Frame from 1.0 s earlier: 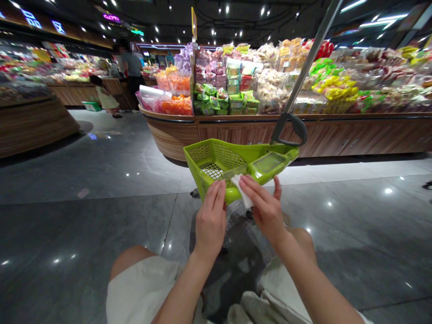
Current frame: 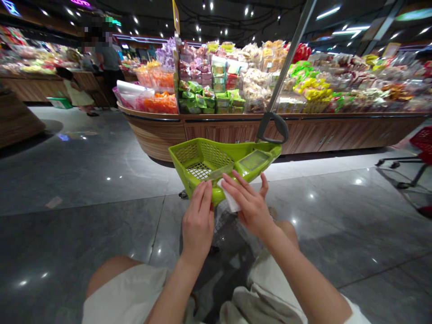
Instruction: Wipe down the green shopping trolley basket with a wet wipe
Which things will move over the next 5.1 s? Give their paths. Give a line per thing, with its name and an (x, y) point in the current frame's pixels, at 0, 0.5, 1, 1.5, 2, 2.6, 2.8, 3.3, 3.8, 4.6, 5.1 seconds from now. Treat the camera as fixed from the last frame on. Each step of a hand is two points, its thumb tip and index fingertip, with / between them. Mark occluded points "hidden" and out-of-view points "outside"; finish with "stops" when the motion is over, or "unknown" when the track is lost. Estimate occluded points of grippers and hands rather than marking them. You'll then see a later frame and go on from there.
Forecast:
green shopping trolley: (217, 167) (216, 167) (217, 167) (216, 168) (215, 168) (216, 167) (216, 167) (215, 167) (215, 166) (211, 172) (208, 173)
white wet wipe: (229, 195) (238, 184) (244, 178) (233, 180) (219, 195) (239, 175) (221, 193) (218, 192) (236, 176) (218, 191) (220, 185)
left hand: (210, 203)/(212, 181) (210, 203)/(213, 181) (210, 203)/(214, 180) (211, 203)/(215, 181) (211, 203)/(214, 180) (210, 202)/(214, 179) (212, 202)/(213, 179) (213, 202)/(212, 180) (204, 203)/(205, 182) (221, 210)/(214, 182) (223, 209)/(214, 181)
right hand: (240, 198)/(223, 180) (246, 194)/(229, 175) (250, 193)/(233, 172) (246, 199)/(229, 176) (239, 205)/(220, 184) (248, 197)/(231, 178) (239, 203)/(221, 184) (236, 202)/(216, 186) (250, 196)/(233, 179) (236, 199)/(219, 177) (239, 195)/(219, 174)

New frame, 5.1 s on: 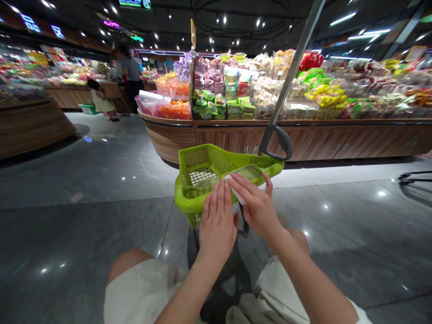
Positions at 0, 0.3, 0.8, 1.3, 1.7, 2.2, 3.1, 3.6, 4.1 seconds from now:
white wet wipe: (233, 187) (234, 182) (239, 184) (263, 175) (257, 181) (263, 179) (258, 177) (243, 179) (236, 180)
right hand: (251, 198)/(232, 177) (255, 193)/(238, 172) (257, 194)/(239, 175) (267, 192)/(256, 169) (261, 198)/(254, 176) (262, 199)/(260, 178) (259, 197)/(259, 179) (252, 198)/(249, 179) (253, 197)/(240, 178)

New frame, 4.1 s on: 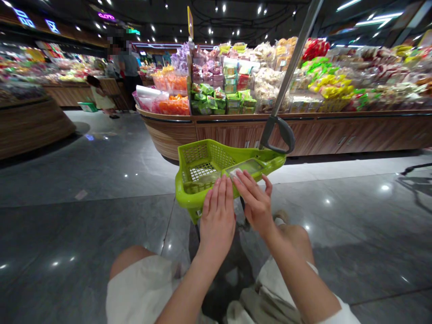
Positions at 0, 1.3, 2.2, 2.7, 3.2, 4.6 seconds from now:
white wet wipe: (235, 176) (238, 176) (240, 173) (249, 168) (263, 168) (220, 169)
left hand: (229, 206)/(230, 179) (226, 205)/(226, 180) (222, 201)/(221, 175) (217, 194)/(216, 168) stops
right hand: (253, 194)/(239, 174) (253, 188)/(234, 170) (252, 188)/(236, 168) (254, 186)/(244, 164) (254, 187)/(254, 165) (236, 179)/(221, 164)

